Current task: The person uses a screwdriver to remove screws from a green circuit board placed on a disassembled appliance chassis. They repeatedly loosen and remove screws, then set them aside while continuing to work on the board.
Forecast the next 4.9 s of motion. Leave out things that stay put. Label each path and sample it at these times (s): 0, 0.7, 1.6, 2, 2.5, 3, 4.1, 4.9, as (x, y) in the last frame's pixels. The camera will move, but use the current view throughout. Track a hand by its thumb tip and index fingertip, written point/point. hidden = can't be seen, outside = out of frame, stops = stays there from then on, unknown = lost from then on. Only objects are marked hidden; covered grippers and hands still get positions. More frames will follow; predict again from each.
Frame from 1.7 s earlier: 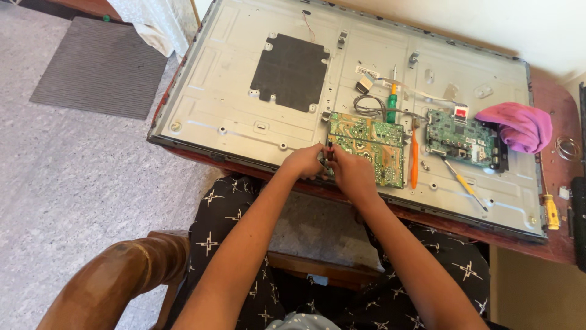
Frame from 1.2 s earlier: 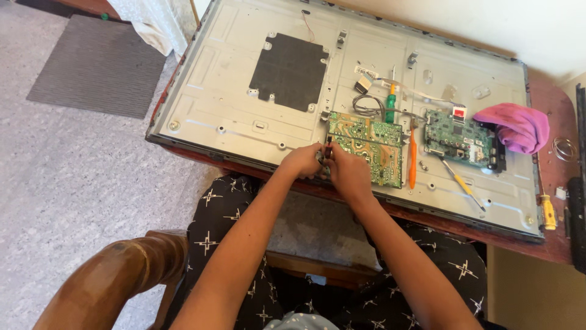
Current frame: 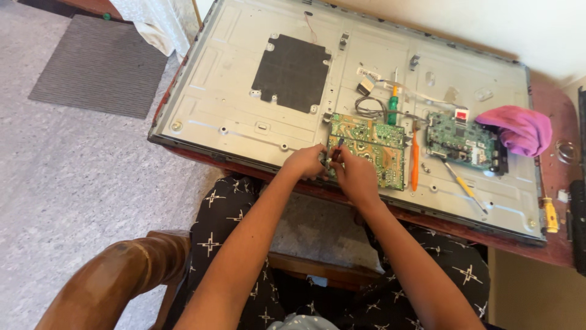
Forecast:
dark red-handled screwdriver: (336, 153) (335, 154) (336, 151) (334, 149) (349, 143) (335, 143) stops
right hand: (332, 162)/(337, 154) (331, 163)/(335, 155) (333, 159)/(336, 151) (330, 160)/(333, 151) (338, 151)/(343, 141) (333, 152)/(336, 142) stops

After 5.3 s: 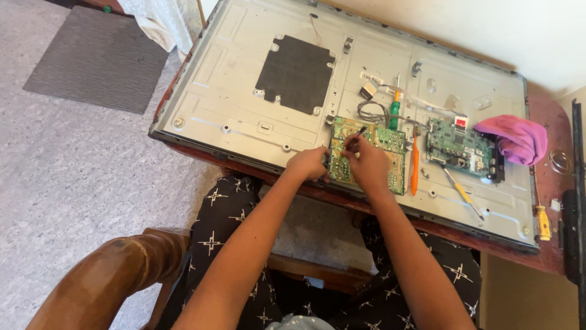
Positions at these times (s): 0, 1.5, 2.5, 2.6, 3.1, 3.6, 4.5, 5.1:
dark red-handled screwdriver: (353, 141) (339, 142) (341, 161) (338, 164) (340, 161) (339, 160) (334, 165) (333, 163)
left hand: (326, 180)/(327, 157) (326, 176)/(326, 155) (326, 178)/(326, 154) (324, 175)/(327, 155) (325, 169)/(327, 154) stops
right hand: (343, 151)/(348, 143) (337, 150)/(341, 143) (334, 166)/(338, 161) (334, 168)/(336, 162) (334, 169)/(338, 164) (335, 168)/(338, 163) (331, 172)/(331, 161) (332, 170)/(333, 162)

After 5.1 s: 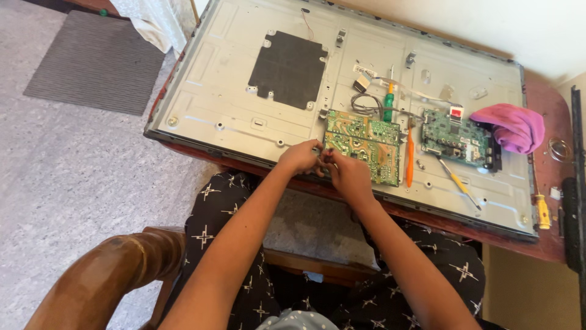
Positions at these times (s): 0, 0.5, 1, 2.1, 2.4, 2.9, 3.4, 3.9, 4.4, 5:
dark red-handled screwdriver: (328, 158) (338, 156) (355, 144) (323, 110) (322, 108) (321, 108) (321, 106) (321, 108) (321, 109) (328, 116)
orange toothbrush: (410, 152) (410, 152) (410, 152) (400, 137) (372, 169) (357, 189) (376, 164) (378, 141) (373, 179) (422, 156)
left hand: (319, 163)/(324, 152) (319, 163)/(321, 150) (355, 147)/(355, 143) (322, 112)/(328, 115) (321, 113)/(327, 115) (321, 111)/(328, 115) (320, 110)/(326, 113) (321, 112)/(327, 115) (322, 114)/(327, 117) (329, 122)/(331, 124)
right hand: (327, 164)/(328, 157) (331, 164)/(333, 155) (352, 167)/(352, 158) (415, 150)/(408, 149) (392, 176)/(376, 166) (380, 190)/(363, 185) (386, 174)/(373, 166) (387, 158)/(378, 146) (384, 183)/(368, 175) (408, 172)/(418, 169)

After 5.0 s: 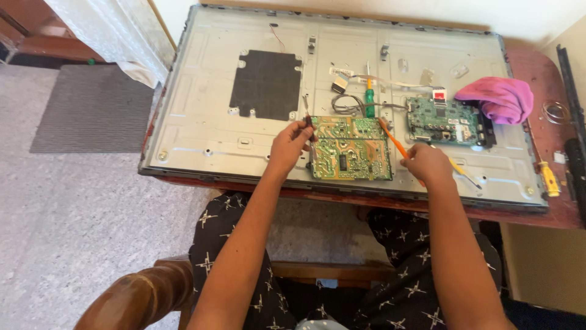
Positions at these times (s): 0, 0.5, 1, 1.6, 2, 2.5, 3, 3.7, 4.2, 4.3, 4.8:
dark red-handled screwdriver: (309, 124) (327, 137) (336, 149) (328, 159) (332, 162) (334, 159) (331, 165) stops
orange toothbrush: (399, 148) (386, 154) stops
left hand: (310, 129)/(314, 130) (327, 144)/(328, 138) (333, 155)/(334, 146) (313, 156)/(306, 161) (315, 165)/(308, 157) stops
right hand: (402, 163)/(412, 158) (370, 156)/(374, 145) (329, 169)/(332, 166) (328, 170)/(329, 165) (326, 170)/(327, 166) (328, 171)/(331, 162) (326, 173)/(329, 167) (326, 174)/(328, 166) (326, 172)/(328, 164) (326, 172)/(326, 164) (330, 175)/(330, 165)

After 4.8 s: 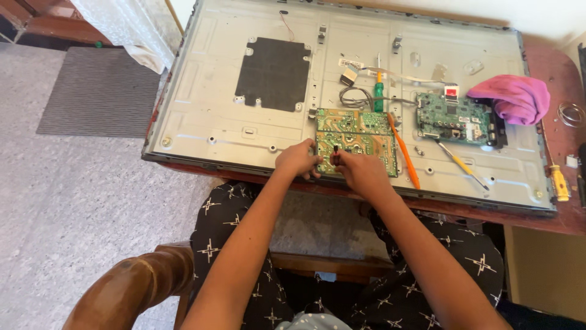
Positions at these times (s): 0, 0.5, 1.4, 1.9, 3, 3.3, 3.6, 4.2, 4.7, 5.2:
dark red-handled screwdriver: (335, 158) (333, 159) (329, 160) (330, 155) (324, 157) (323, 159) (324, 160) (324, 160) (325, 159) (358, 137)
left hand: (321, 159)/(315, 152) (321, 159)/(315, 152) (318, 159)/(313, 151) (319, 157)/(314, 152) (321, 157)/(313, 151) (318, 156)/(314, 150) (323, 157)/(312, 151) (320, 157)/(313, 149) (320, 158)/(313, 151) (319, 153)/(309, 138)
right hand: (336, 169)/(337, 160) (333, 169)/(333, 159) (330, 168)/(330, 154) (330, 165)/(331, 156) (329, 166)/(327, 157) (330, 168)/(326, 156) (330, 168)/(328, 158) (331, 164)/(323, 160) (328, 165)/(327, 157) (350, 155)/(352, 145)

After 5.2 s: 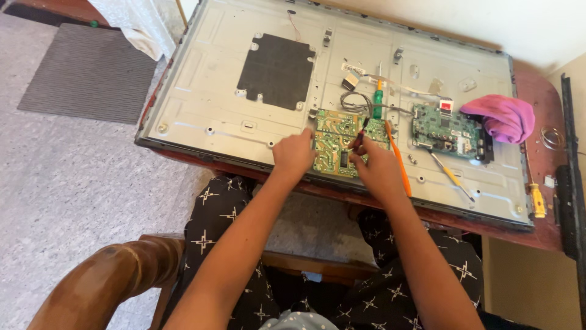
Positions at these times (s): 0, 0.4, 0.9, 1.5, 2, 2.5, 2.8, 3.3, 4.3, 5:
dark red-handled screwdriver: (359, 139) (346, 136) (324, 107) (323, 105) (324, 105) (324, 106) (325, 106) (330, 110) (342, 130) (333, 132)
orange toothbrush: (398, 157) (398, 157) (404, 155) (377, 155) (360, 190) (354, 186) (370, 172) (423, 148) (408, 157) (408, 157)
left hand: (319, 153)/(310, 136) (344, 142)/(344, 136) (325, 113)/(327, 112) (324, 111)/(325, 110) (326, 111)/(327, 111) (325, 112)/(326, 111) (326, 113)/(327, 111) (329, 118)/(329, 115) (342, 136)/(343, 124) (319, 163)/(310, 149)
right hand: (350, 157)/(353, 147) (356, 164)/(356, 158) (410, 170)/(408, 153) (403, 173)/(383, 160) (392, 188)/(367, 179) (383, 188)/(358, 178) (381, 182)/(361, 172) (426, 163)/(424, 152) (336, 145)/(340, 139) (326, 143)/(332, 131)

